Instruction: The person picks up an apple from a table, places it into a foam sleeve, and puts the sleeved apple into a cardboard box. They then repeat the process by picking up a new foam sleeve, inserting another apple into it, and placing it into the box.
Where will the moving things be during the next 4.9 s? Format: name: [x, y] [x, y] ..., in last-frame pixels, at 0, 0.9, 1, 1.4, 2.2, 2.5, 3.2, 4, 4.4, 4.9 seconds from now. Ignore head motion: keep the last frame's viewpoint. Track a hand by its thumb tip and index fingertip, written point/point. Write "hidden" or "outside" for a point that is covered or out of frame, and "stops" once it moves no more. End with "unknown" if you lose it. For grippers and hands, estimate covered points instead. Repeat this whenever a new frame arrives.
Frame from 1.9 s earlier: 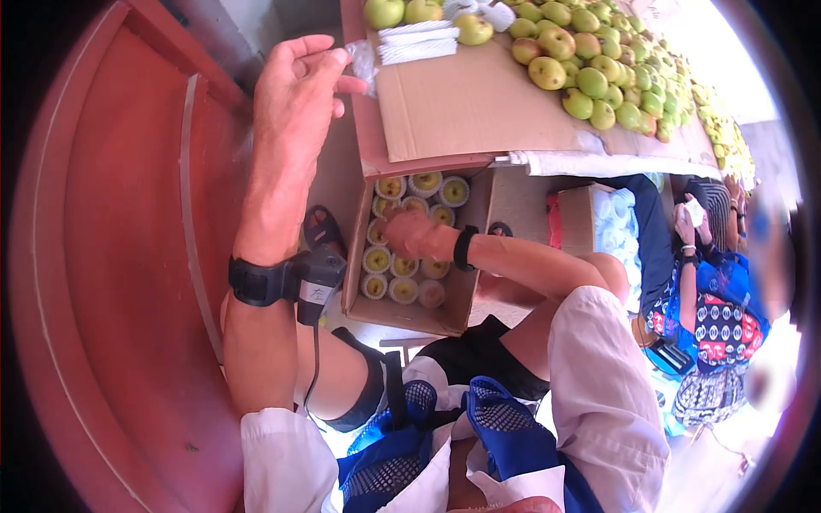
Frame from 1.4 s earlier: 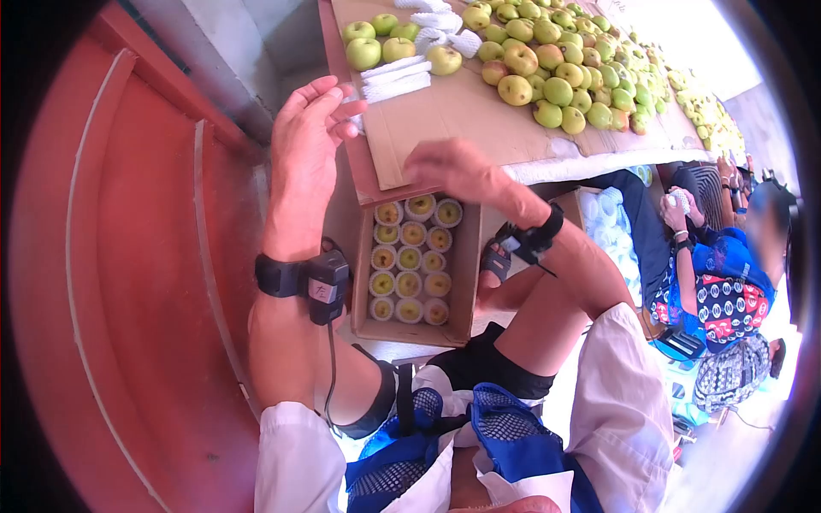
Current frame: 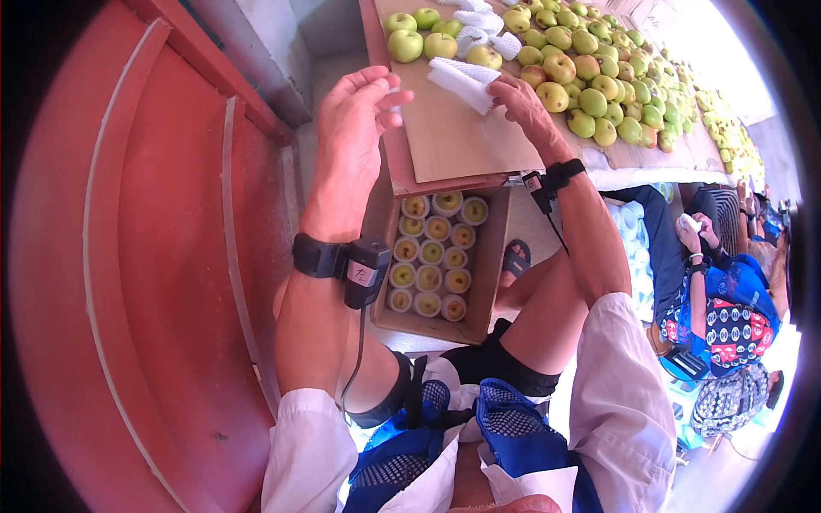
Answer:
white foam net sleeve: [460, 87] [424, 94] [422, 95] [449, 102] [445, 99] [457, 91] [478, 102] [437, 108] stops
left hand: [383, 80]/[385, 73] [434, 86]/[428, 84] [433, 88]/[427, 85] [457, 103]/[446, 94] [437, 103]/[427, 95] [433, 105]/[436, 88] [471, 132]/[460, 86] [430, 120]/[431, 90] [416, 110]/[428, 100] [403, 100]/[423, 88]
right hand: [492, 86]/[490, 95] [471, 102]/[456, 111] [469, 102]/[454, 110] [477, 98]/[461, 101] [481, 94]/[471, 102] [491, 88]/[469, 105] [480, 98]/[471, 91] [448, 123]/[446, 104] [462, 102]/[442, 102] [471, 89]/[449, 93]

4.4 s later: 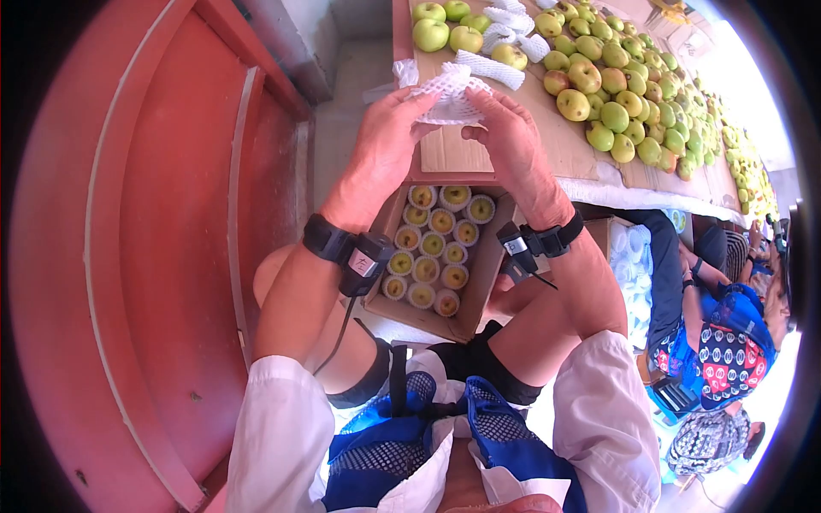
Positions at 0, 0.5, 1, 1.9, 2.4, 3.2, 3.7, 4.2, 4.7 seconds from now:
white foam net sleeve: [448, 97] [449, 94] [460, 93] [459, 98] [461, 95] [420, 94] [426, 96] [439, 97] [453, 105]
left hand: [430, 92]/[444, 86] [419, 81]/[440, 74] [434, 94]/[443, 87] [433, 94]/[439, 87] [441, 90]/[428, 80] [408, 83]/[418, 64] [417, 88]/[425, 67] [414, 90]/[420, 80] [432, 101]/[440, 83]
right hand: [477, 91]/[458, 89] [488, 80]/[467, 81] [499, 75]/[473, 71] [487, 89]/[469, 91] [489, 87]/[478, 91] [468, 94]/[458, 90] [487, 82]/[457, 91] [467, 97]/[455, 95] [485, 90]/[463, 83]

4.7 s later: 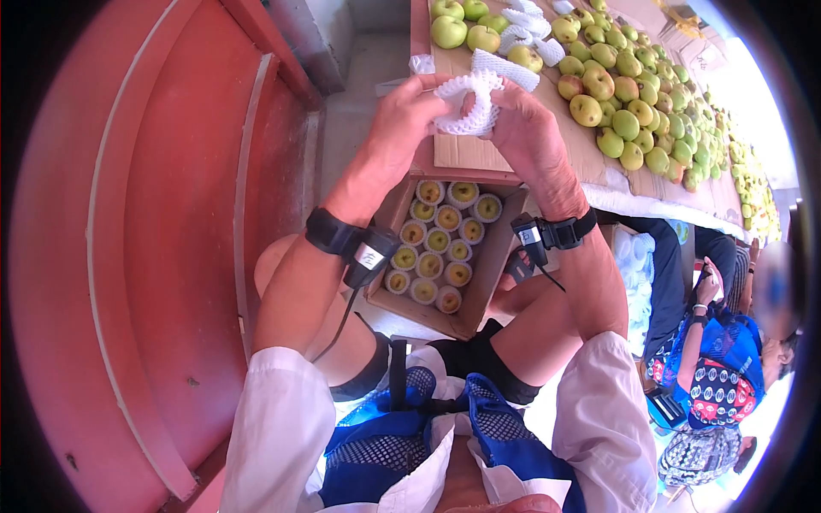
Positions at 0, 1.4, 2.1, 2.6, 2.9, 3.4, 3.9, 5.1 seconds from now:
white foam net sleeve: [467, 104] [447, 84] [433, 67] [422, 55] [427, 55] [446, 62] [462, 70] [521, 103]
yellow-green apple: hidden [527, 59] [525, 51] [525, 46] [508, 97] [501, 138] [503, 132] [518, 141]
left hand: [446, 98]/[455, 81] [417, 67]/[440, 60] [398, 54]/[421, 45] [388, 46]/[410, 33] [392, 46]/[415, 34] [417, 49]/[435, 45] [434, 56]/[450, 48] [493, 85]/[509, 73]
right hand: [500, 91]/[478, 83] [536, 63]/[548, 63] [515, 56]/[544, 42] [530, 53]/[545, 39] [518, 106]/[518, 81] [516, 160]/[497, 110] [506, 153]/[508, 109] [568, 95]/[539, 91]

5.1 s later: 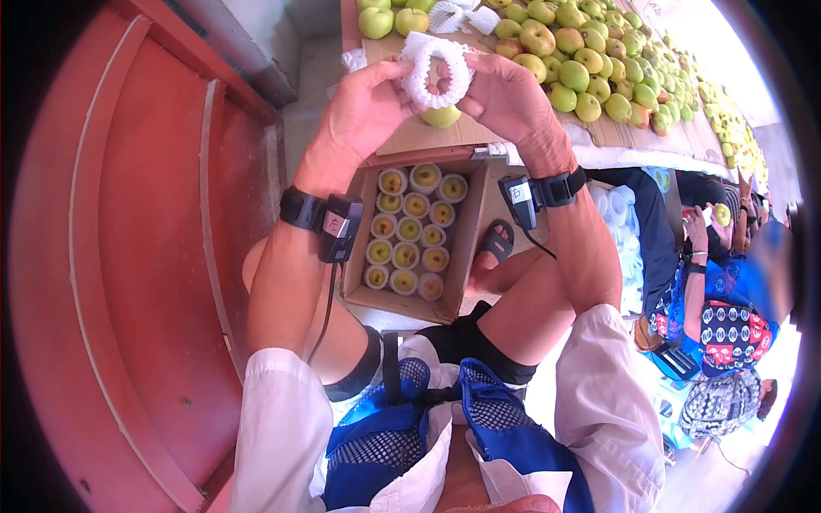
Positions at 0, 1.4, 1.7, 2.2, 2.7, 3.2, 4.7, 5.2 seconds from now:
white foam net sleeve: [436, 72] [436, 101] [435, 102] [439, 96] [437, 85] [437, 81] [457, 68] [454, 65]
yellow-green apple: [440, 110] [439, 101] [436, 101] [439, 95] [435, 82] [435, 77] [457, 63] [455, 62]
left hand: [400, 61]/[421, 47] [409, 80]/[412, 90] [404, 78]/[410, 86] [405, 74]/[413, 79] [396, 66]/[408, 67] [394, 64]/[406, 65] [420, 50]/[423, 51] [446, 66]/[439, 47]
right hand: [482, 52]/[452, 56] [454, 74]/[461, 80] [456, 72]/[459, 79] [465, 64]/[465, 70] [468, 50]/[464, 57] [467, 44]/[461, 50] [482, 29]/[472, 39] [492, 25]/[474, 31]

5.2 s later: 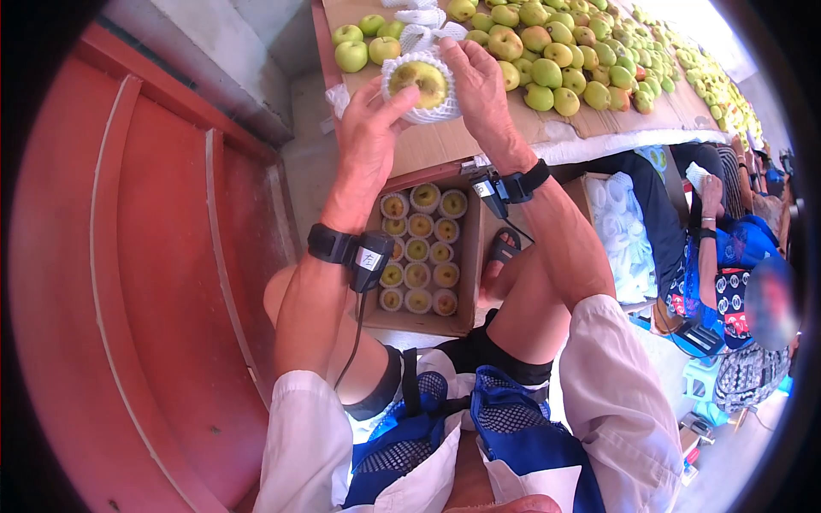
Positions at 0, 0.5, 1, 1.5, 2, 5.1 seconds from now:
white foam net sleeve: [421, 88] [417, 88] [416, 92] [405, 85] [404, 86] hidden
left hand: [411, 92]/[404, 74] [401, 87]/[409, 76] [418, 107]/[388, 79] [414, 95]/[382, 78] [407, 94]/[391, 77] unknown
right hand: [448, 43]/[435, 51] [457, 39]/[443, 42] [459, 41]/[442, 48] [466, 51]/[448, 56] [459, 51]/[439, 56] unknown

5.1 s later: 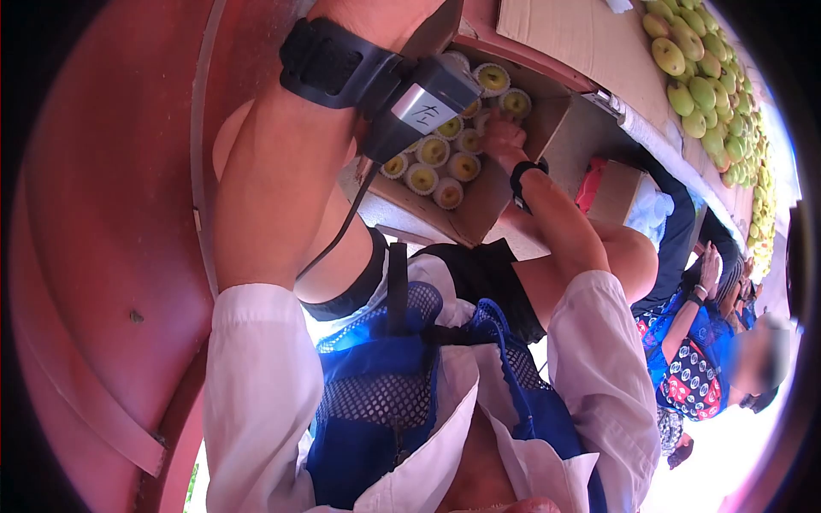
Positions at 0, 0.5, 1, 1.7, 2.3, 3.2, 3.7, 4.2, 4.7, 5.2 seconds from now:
white foam net sleeve: hidden hidden [490, 124] [505, 129] [522, 137] stops
white foam net sleeve: [618, 4] [618, 4] [618, 4] [618, 4] [618, 4] outside outside outside hidden hidden

